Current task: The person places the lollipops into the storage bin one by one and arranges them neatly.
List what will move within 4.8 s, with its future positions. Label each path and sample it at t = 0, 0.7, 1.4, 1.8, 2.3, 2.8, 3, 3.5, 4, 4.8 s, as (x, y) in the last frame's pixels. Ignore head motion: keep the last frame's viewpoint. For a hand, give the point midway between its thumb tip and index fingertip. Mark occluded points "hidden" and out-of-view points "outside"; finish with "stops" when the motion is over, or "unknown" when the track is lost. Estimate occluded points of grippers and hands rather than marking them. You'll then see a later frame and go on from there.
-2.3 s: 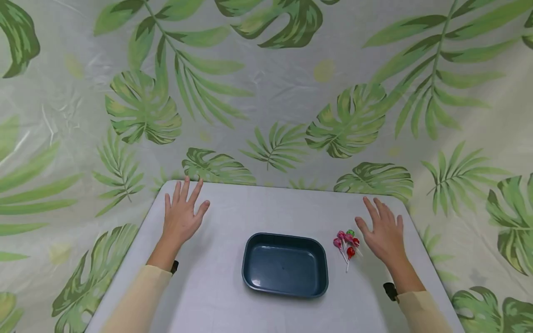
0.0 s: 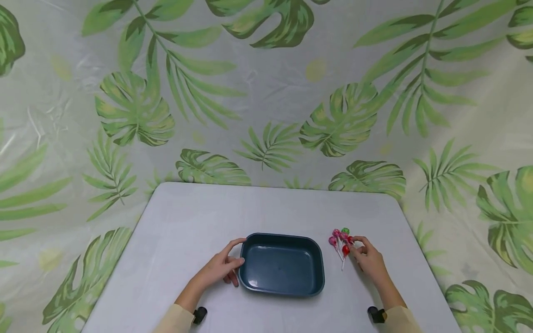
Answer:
red lollipop: (351, 241) (351, 242) (352, 242) (354, 242) (355, 242) (356, 242) (356, 242) (349, 232) (324, 231) (283, 240)
right hand: (352, 242) (352, 245) (352, 243) (353, 240) (354, 241) (354, 240) (354, 237) (348, 228) (324, 228) (284, 236)

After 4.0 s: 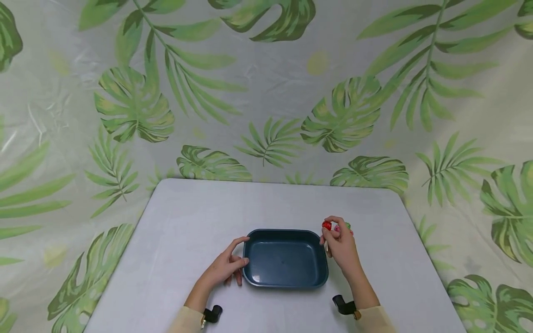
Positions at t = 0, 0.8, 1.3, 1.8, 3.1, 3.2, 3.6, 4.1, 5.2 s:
red lollipop: (326, 228) (286, 236) (269, 244) (259, 247) (254, 252) (254, 252) (254, 252) (254, 254) (254, 257)
right hand: (326, 224) (286, 232) (268, 240) (259, 243) (253, 248) (253, 249) (253, 249) (255, 249) (288, 226)

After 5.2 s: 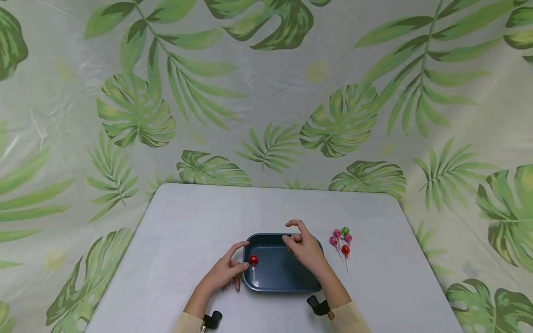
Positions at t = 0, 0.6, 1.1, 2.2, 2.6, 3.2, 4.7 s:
red lollipop: (346, 251) (346, 251) (346, 251) (346, 251) (346, 250) (346, 251) (335, 240)
right hand: (287, 230) (321, 229) (338, 234) (350, 244) (347, 245) (348, 249) (336, 235)

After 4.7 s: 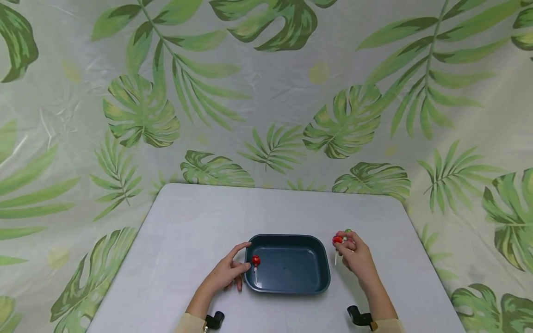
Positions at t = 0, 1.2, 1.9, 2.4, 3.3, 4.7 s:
red lollipop: (337, 241) (289, 246) (268, 252) (263, 256) (263, 260) (263, 261)
right hand: (339, 237) (291, 243) (270, 247) (266, 252) (266, 258) (274, 246)

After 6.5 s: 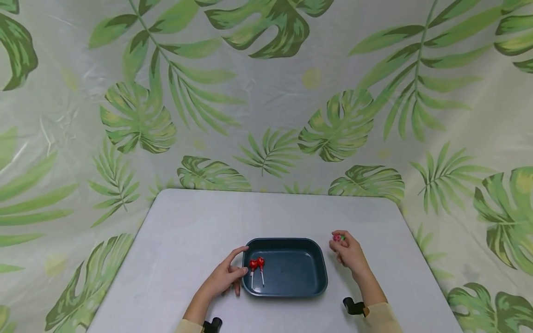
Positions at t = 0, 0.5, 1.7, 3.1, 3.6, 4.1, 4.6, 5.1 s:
purple-pink lollipop: hidden (332, 244) (333, 245) (324, 238) (309, 239) (292, 243) (276, 251) (269, 255)
right hand: (334, 237) (335, 241) (336, 245) (326, 234) (311, 236) (293, 240) (278, 248) (272, 251)

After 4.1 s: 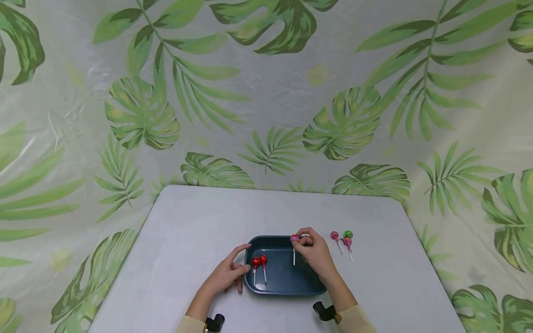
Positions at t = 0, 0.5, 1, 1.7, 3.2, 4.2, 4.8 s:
purple-pink lollipop: (295, 241) (279, 250) (272, 253) (270, 257) stops
right hand: (297, 239) (281, 247) (275, 250) (274, 254) (276, 251) (316, 225) (345, 221)

